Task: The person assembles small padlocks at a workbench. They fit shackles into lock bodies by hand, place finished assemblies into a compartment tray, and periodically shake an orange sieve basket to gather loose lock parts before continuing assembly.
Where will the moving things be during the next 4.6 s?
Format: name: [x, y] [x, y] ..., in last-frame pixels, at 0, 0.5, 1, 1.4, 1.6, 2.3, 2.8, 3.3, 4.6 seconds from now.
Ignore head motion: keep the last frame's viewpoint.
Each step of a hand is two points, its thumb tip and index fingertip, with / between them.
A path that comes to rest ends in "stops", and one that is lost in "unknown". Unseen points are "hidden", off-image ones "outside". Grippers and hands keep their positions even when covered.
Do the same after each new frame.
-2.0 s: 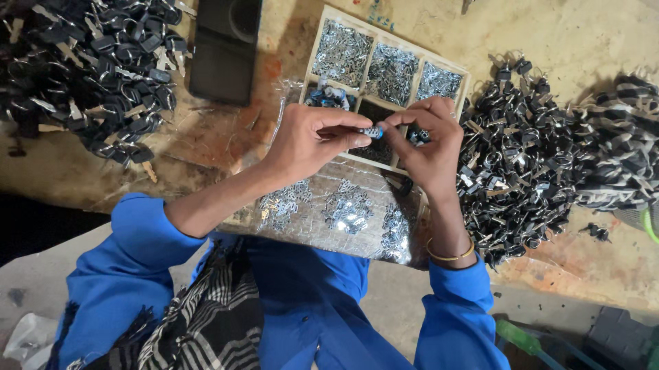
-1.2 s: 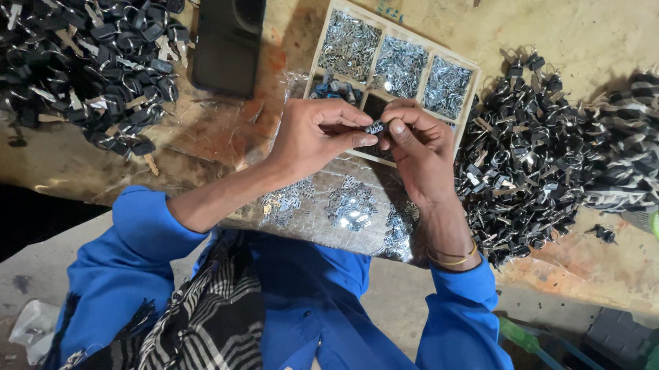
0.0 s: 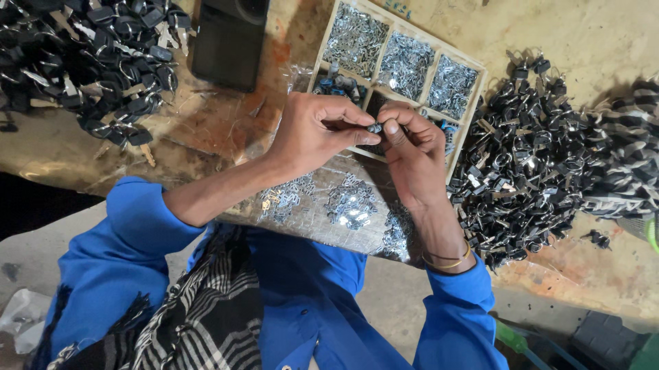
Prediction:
right hand: [391, 126]/[385, 118] [386, 129]/[381, 121] [380, 133]/[379, 121] [397, 127]/[401, 118] [404, 119]/[407, 112] [383, 134]/[387, 124] [388, 133]/[386, 120] [397, 125]/[396, 112] [446, 136]/[446, 112]

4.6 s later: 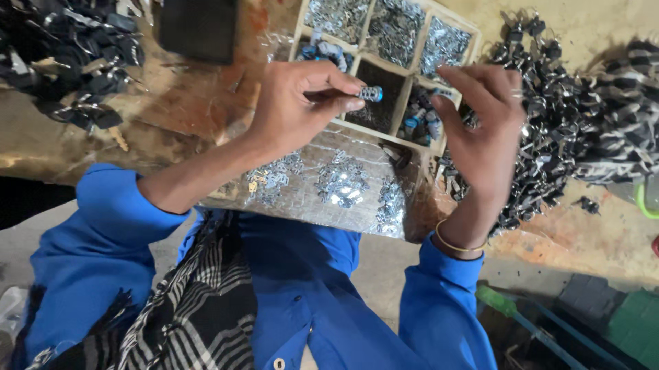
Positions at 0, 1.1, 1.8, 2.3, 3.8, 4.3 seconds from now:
small silver lock cylinder with blue end: [370, 94] [267, 213] [298, 213] [282, 208] [287, 214] [288, 212]
left hand: [357, 102]/[356, 91] [259, 222]/[252, 206] [289, 225]/[287, 211] [272, 220]/[273, 206] [276, 226]/[277, 213] [277, 223]/[277, 212]
right hand: [441, 101]/[441, 74] [305, 224]/[316, 199] [314, 224]/[317, 210] [299, 216]/[306, 193] [303, 217]/[310, 195] [306, 229]/[305, 217]

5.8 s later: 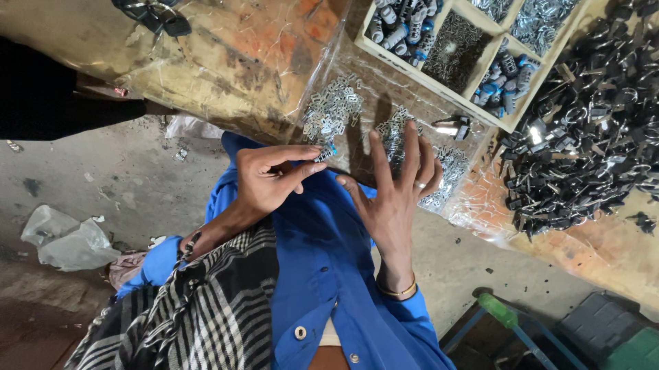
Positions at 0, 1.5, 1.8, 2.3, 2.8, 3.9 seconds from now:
small silver lock cylinder with blue end: [325, 153] [335, 162] [337, 163] [351, 172] [359, 194] [355, 180]
left hand: [314, 166]/[315, 152] [325, 174]/[325, 160] [328, 175]/[329, 161] [342, 184]/[343, 168] [344, 202]/[349, 192] [345, 191]/[347, 176]
right hand: [339, 178]/[370, 139] [343, 182]/[370, 151] [344, 190]/[345, 185] [360, 184]/[374, 174] [375, 207]/[379, 198] [385, 198]/[394, 191]

